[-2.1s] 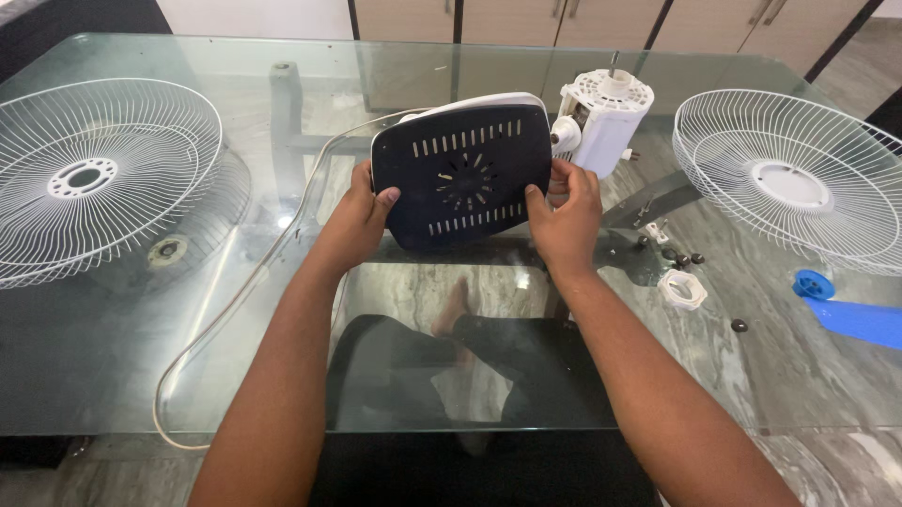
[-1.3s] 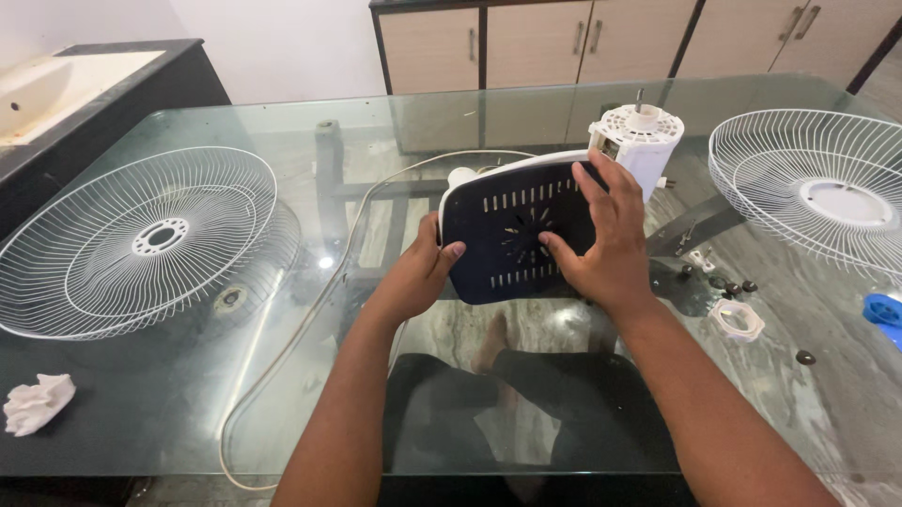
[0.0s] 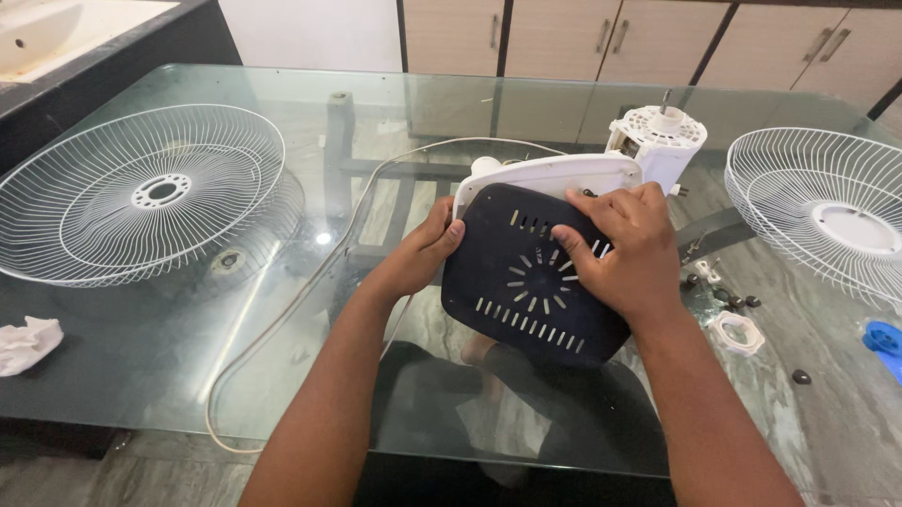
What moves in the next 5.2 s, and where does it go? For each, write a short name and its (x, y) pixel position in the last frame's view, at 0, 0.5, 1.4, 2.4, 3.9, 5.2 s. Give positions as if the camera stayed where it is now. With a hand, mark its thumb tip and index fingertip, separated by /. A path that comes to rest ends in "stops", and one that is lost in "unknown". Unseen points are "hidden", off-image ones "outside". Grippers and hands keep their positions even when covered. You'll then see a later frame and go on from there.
black slotted base cover: (540, 275) (616, 160) (534, 170) (534, 202) (521, 209) (523, 223)
white fan base housing: (550, 176) (508, 242) (443, 234) (489, 278) (514, 277) (530, 148)
left hand: (460, 220)/(472, 208) (460, 225)/(465, 214) (407, 203)/(408, 206) (460, 238)/(447, 198) (444, 221)/(422, 170) (457, 229)/(429, 157)
right hand: (557, 236)/(573, 194) (690, 184)/(687, 184) (533, 243)/(561, 215) (524, 256)/(537, 249) (604, 219)/(613, 221) (581, 227)/(617, 219)

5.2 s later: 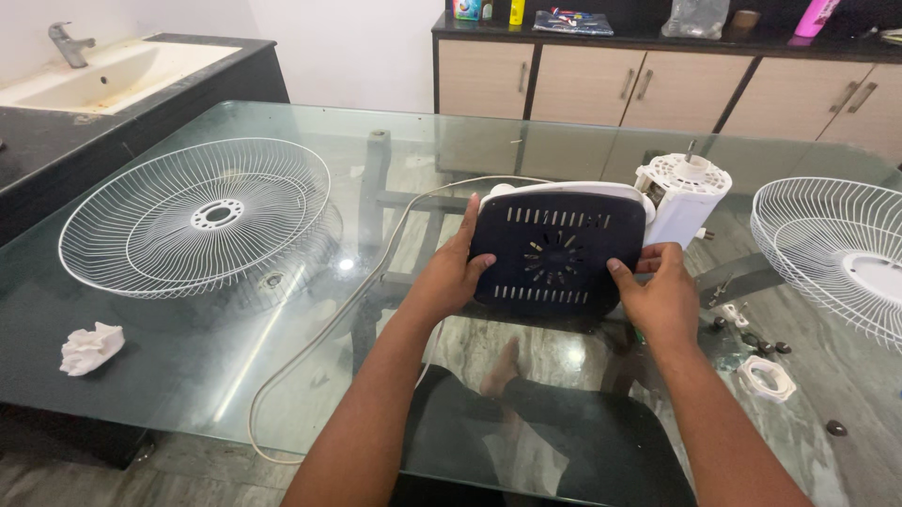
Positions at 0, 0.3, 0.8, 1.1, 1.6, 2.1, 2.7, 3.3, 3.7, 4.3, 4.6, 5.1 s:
black slotted base cover: (555, 256) (557, 255) (559, 247) (560, 250) (564, 250) (563, 250) (558, 248) (561, 250) (556, 250) (555, 253) (550, 252) (566, 272)
white fan base housing: (564, 187) (567, 185) (565, 179) (562, 183) (558, 186) (556, 188) (545, 188) (552, 187) (551, 187) (551, 188) (549, 184) (571, 204)
left hand: (492, 259)/(470, 191) (496, 260)/(466, 196) (501, 262)/(474, 200) (491, 278)/(476, 206) (487, 276)/(484, 213) (489, 284)/(473, 240) (484, 279)/(478, 247) (486, 279)/(481, 239) (476, 236)/(480, 212) (480, 241)/(479, 218) (475, 230)/(472, 214) (498, 239)/(490, 222)
right hand: (610, 263)/(646, 257) (615, 259)/(647, 249) (622, 244)/(642, 251) (633, 241)/(650, 243) (641, 242)/(641, 231) (642, 242)/(641, 230) (632, 240)/(633, 230) (617, 249)/(636, 233) (613, 251)/(635, 236) (615, 253)/(631, 240) (617, 254)/(627, 246) (659, 237)/(636, 242)

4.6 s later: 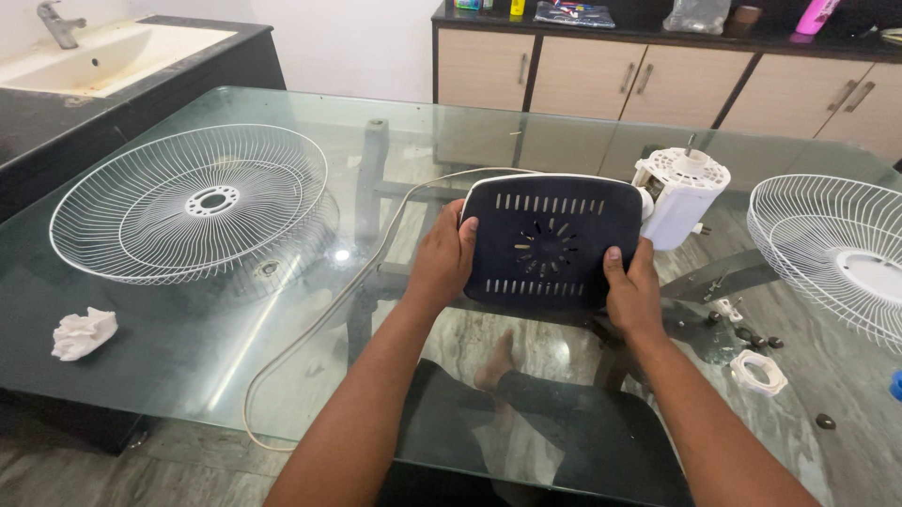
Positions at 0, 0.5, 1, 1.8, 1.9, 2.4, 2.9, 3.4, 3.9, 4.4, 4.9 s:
black slotted base cover: (547, 244) (562, 263) (545, 273) (524, 245) (525, 245) (563, 218) (558, 210) (559, 208) (564, 203) (557, 210) (551, 207)
white fan base housing: (547, 175) (569, 195) (554, 206) (529, 170) (534, 169) (550, 140) (537, 134) (555, 134) (561, 130) (551, 136) (534, 139)
left hand: (472, 220)/(468, 204) (494, 229)/(486, 212) (481, 214)/(476, 216) (444, 200)/(446, 211) (446, 201)/(448, 213) (454, 207)/(497, 241) (498, 236)/(497, 226) (505, 233)/(501, 218) (521, 263)/(512, 272) (503, 216)/(498, 217) (499, 223)/(498, 216)
right hand: (614, 246)/(624, 238) (656, 230)/(633, 234) (632, 235)/(620, 249) (609, 239)/(596, 253) (611, 239)/(600, 256) (649, 226)/(621, 240) (618, 237)/(616, 223) (576, 259)/(612, 224) (580, 252)/(626, 222) (579, 257)/(615, 222) (577, 248)/(588, 229)

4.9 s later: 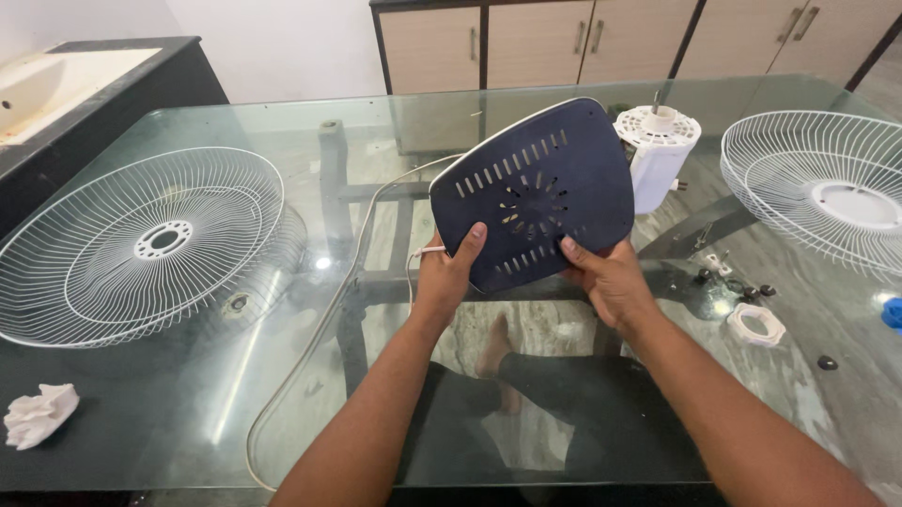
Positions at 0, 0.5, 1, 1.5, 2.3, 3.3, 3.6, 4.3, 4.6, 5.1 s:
black slotted base cover: (534, 200) (536, 195) (534, 201) (530, 200) (509, 196) (498, 201) (498, 207) (497, 207) (506, 221) (515, 231)
white fan base housing: (505, 131) (502, 125) (506, 130) (504, 129) (490, 122) (478, 136) (483, 141) (485, 139) (501, 149) (501, 161)
small metal screw: hidden hidden hidden hidden hidden hidden (708, 276) (643, 264) (605, 241) (593, 237)
left hand: (482, 226)/(479, 217) (478, 226)/(476, 214) (481, 231)/(483, 221) (474, 229)/(479, 223) (445, 223)/(459, 213) (450, 223)/(445, 209) (452, 222)/(447, 211) (447, 223)/(445, 215) (449, 221)/(453, 218) (460, 224)/(460, 228)
right hand: (568, 239)/(574, 215) (555, 250)/(556, 235) (556, 251)/(554, 240) (558, 247)/(554, 245) (658, 200)/(623, 200) (745, 240)/(746, 238) (709, 268)/(708, 259) (649, 269)/(652, 268) (610, 246)/(610, 239) (600, 244)/(597, 236)

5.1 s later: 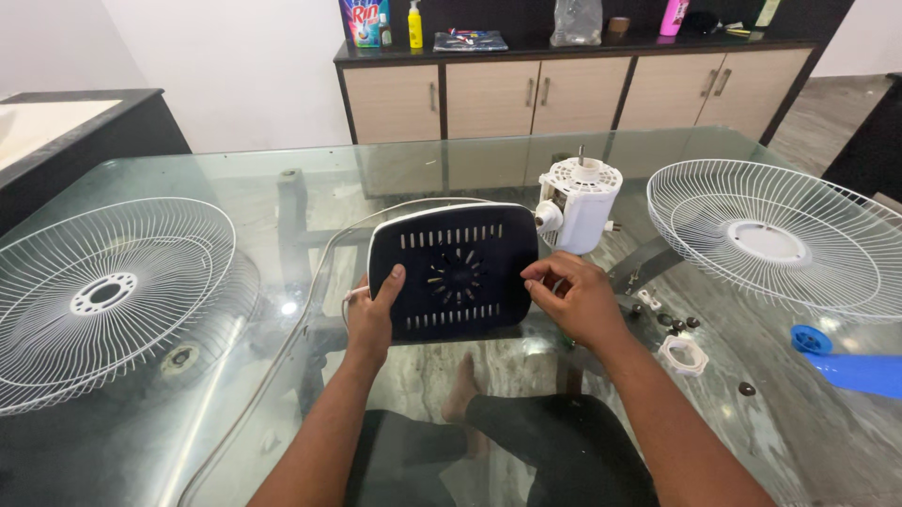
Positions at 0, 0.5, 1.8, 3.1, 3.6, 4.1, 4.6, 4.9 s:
black slotted base cover: (454, 275) (456, 278) (475, 274) (484, 275) stops
white fan base housing: (437, 210) (434, 215) (412, 227) (403, 255) stops
small metal screw: (523, 279) (523, 278) (456, 337) (432, 348) stops
left hand: (399, 270)/(402, 273) (397, 272)/(405, 269) (413, 272)/(421, 273) (431, 275)/(433, 271) stops
right hand: (529, 285)/(527, 277) (524, 282)/(526, 278) (459, 342)/(459, 331) (438, 353)/(438, 342) (439, 352)/(432, 335) (440, 352)/(440, 339) stops

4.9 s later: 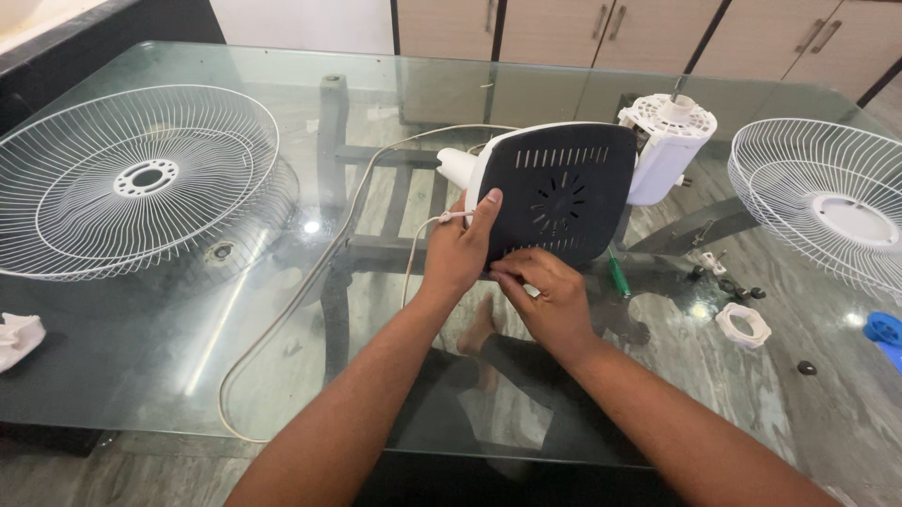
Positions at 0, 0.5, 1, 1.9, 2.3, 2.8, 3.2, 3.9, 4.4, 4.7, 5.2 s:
black slotted base cover: (557, 199) (557, 201) (556, 195) (556, 198) (556, 195) (556, 196) (557, 196) (557, 197) (527, 187) (503, 173) (528, 171)
white fan base housing: (469, 170) (468, 172) (468, 168) (470, 171) (469, 169) (469, 171) (469, 169) (470, 170) (443, 157) (419, 144) (446, 158)
green-handled screwdriver: (617, 273) (617, 273) (617, 273) (617, 273) (617, 273) (617, 273) (617, 273) (617, 273) (619, 273) (629, 283) (513, 259)
small metal screw: (490, 269) (492, 269) hidden hidden hidden hidden hidden hidden (465, 251) (449, 242) (486, 249)
left hand: (492, 192)/(491, 189) (495, 194)/(495, 193) (495, 193)/(498, 197) (495, 193)/(496, 195) (496, 192)/(497, 198) (495, 193)/(498, 195) (497, 193)/(499, 197) (498, 193)/(499, 200) (462, 179)/(467, 179) (439, 175)/(446, 176) (475, 190)/(476, 178)
right hand: (495, 277)/(495, 264) (493, 276)/(497, 265) (490, 272)/(502, 271) (500, 279)/(498, 264) (496, 279)/(500, 266) (497, 279)/(498, 268) (493, 276)/(501, 267) (492, 275)/(502, 277) (617, 269)/(644, 259) (611, 273)/(621, 278) (501, 273)/(512, 262)

